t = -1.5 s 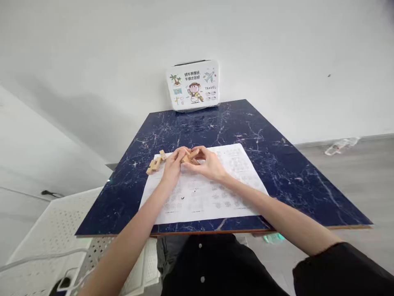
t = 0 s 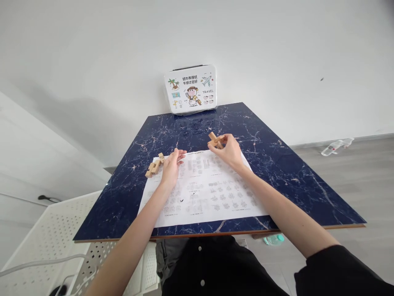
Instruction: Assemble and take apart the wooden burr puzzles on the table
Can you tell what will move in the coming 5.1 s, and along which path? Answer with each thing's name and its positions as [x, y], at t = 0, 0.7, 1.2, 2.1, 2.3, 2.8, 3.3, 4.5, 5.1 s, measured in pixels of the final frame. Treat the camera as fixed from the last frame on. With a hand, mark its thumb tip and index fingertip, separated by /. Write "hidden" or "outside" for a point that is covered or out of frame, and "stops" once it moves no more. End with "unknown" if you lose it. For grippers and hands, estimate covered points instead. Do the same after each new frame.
small pale wooden burr puzzle: [155, 166] [155, 166] [149, 172] [189, 163] [189, 163] [192, 163] [196, 165] [191, 157] [191, 156]
left hand: [177, 148]/[184, 152] [182, 157]/[181, 156] [174, 162]/[166, 154] [194, 166]/[192, 153] [193, 166]/[180, 152] [195, 168]/[191, 157] [197, 175]/[195, 156] [184, 153]/[189, 157] [191, 157]/[192, 152]
right hand: [210, 145]/[220, 140] [218, 143]/[227, 134] [202, 162]/[200, 164] [201, 163]/[200, 165] [202, 163]/[197, 157] [198, 164]/[196, 162] [203, 160]/[196, 158] [202, 149]/[202, 156] [198, 153]/[198, 155]

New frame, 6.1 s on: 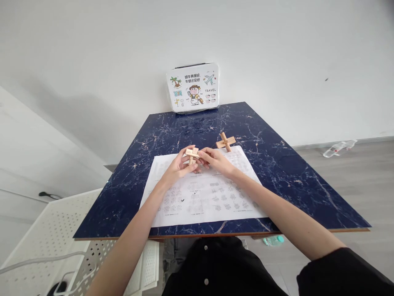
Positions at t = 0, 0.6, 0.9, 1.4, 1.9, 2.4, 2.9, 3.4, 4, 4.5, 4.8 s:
small pale wooden burr puzzle: [192, 155] [179, 148] [182, 147] [192, 152] [197, 158] [191, 155] [193, 158] [205, 147] [212, 147] stops
left hand: [198, 165]/[196, 148] [184, 149]/[182, 148] [189, 153]/[182, 144] [200, 164]/[190, 146] [202, 170]/[197, 151] [200, 164]/[192, 148] [202, 168]/[195, 149] [196, 159]/[190, 150] [194, 172]/[195, 174] stops
right hand: [199, 151]/[200, 159] [193, 173]/[193, 155] [194, 166]/[192, 156] [200, 155]/[194, 155] [198, 161]/[193, 158] [196, 155]/[198, 154] [199, 153]/[207, 164] [205, 146]/[207, 153] [192, 168]/[197, 169] [195, 170]/[198, 171] [194, 170]/[198, 171]

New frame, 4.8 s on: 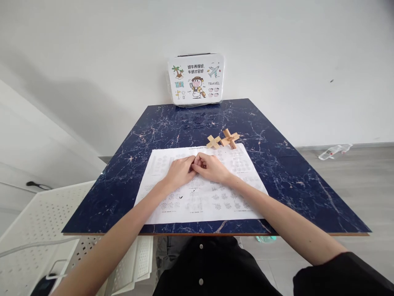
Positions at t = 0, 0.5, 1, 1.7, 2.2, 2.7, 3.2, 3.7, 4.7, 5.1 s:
left hand: [193, 169]/[194, 169] [173, 155]/[173, 157] [173, 156]/[174, 157] stops
right hand: [194, 166]/[198, 168] [191, 170]/[195, 172] [190, 167]/[196, 173] [188, 166]/[196, 172] [189, 165]/[196, 172] [188, 166]/[196, 172] [189, 167]/[196, 173] [189, 167]/[196, 173] [236, 128]/[231, 148] [234, 131]/[235, 147]

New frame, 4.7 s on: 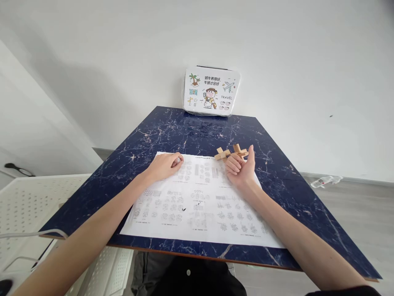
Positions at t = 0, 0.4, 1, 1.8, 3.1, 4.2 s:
darker wooden cross puzzle: [240, 152] [240, 152] [244, 152] [203, 180] [198, 173] [196, 172]
left hand: [181, 163]/[181, 164] [181, 164]/[181, 164] [181, 163]/[181, 164] [201, 190]/[212, 176] [200, 188]/[205, 162] [200, 187]/[202, 164]
right hand: [251, 144]/[243, 162] [248, 146]/[246, 162] [227, 153]/[233, 167] [203, 196]/[216, 198] [205, 168]/[211, 181] [202, 169]/[207, 174]

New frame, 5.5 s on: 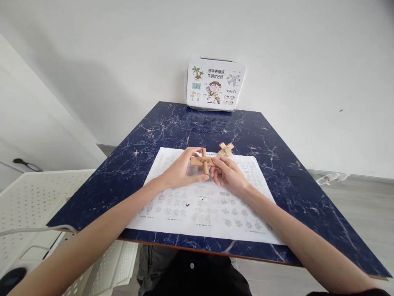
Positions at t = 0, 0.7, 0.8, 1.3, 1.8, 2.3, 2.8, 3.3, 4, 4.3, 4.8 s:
darker wooden cross puzzle: [204, 162] [201, 167] [201, 168] [200, 168] [201, 168] [201, 168] [203, 165] [190, 153] [197, 163] [197, 167] [198, 168]
left hand: [207, 178]/[205, 150] [205, 182]/[204, 158] [207, 184]/[205, 156] [207, 184]/[204, 159] [208, 187]/[204, 160] [208, 185]/[210, 164] [208, 187]/[206, 151] [199, 163]/[190, 144] [207, 180]/[204, 146] [207, 178]/[206, 151] [202, 159]/[199, 157]
right hand: [212, 157]/[213, 166] [207, 163]/[211, 168] [206, 164]/[210, 169] [206, 163]/[210, 168] [206, 162]/[210, 168] [207, 162]/[211, 167] [213, 157]/[214, 162] [220, 152]/[219, 160] [206, 167]/[204, 170] [204, 169]/[203, 174] [209, 163]/[210, 172]

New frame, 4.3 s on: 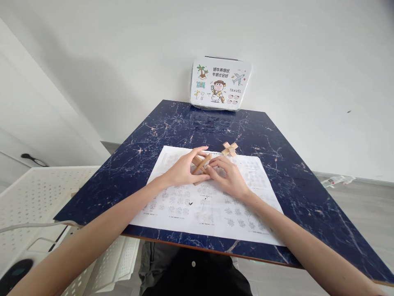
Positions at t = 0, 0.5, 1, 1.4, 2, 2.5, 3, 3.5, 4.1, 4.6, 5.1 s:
darker wooden cross puzzle: [201, 165] [202, 167] [204, 163] [203, 171] [202, 178] [206, 176] [186, 158] [168, 152] stops
small pale wooden burr puzzle: [230, 149] [230, 149] [230, 149] [230, 149] [230, 149] [230, 149] [230, 149] [230, 149] [229, 149] [225, 151] [206, 162]
left hand: [211, 177]/[211, 149] [206, 158]/[203, 156] [188, 137]/[187, 145] [199, 154]/[198, 153] [201, 163]/[204, 160] [211, 190]/[218, 166] [186, 162]/[192, 155] [194, 166]/[205, 164] [198, 169]/[203, 174] [198, 168]/[203, 173] [206, 155]/[209, 168]
right hand: [208, 168]/[207, 172] [213, 162]/[214, 171] [220, 154]/[221, 166] [218, 163]/[220, 173] [210, 173]/[214, 175] [216, 161]/[217, 166] [216, 163]/[217, 168] [215, 165]/[216, 169] [227, 152]/[235, 149] [224, 152]/[226, 151] [213, 166]/[212, 167]

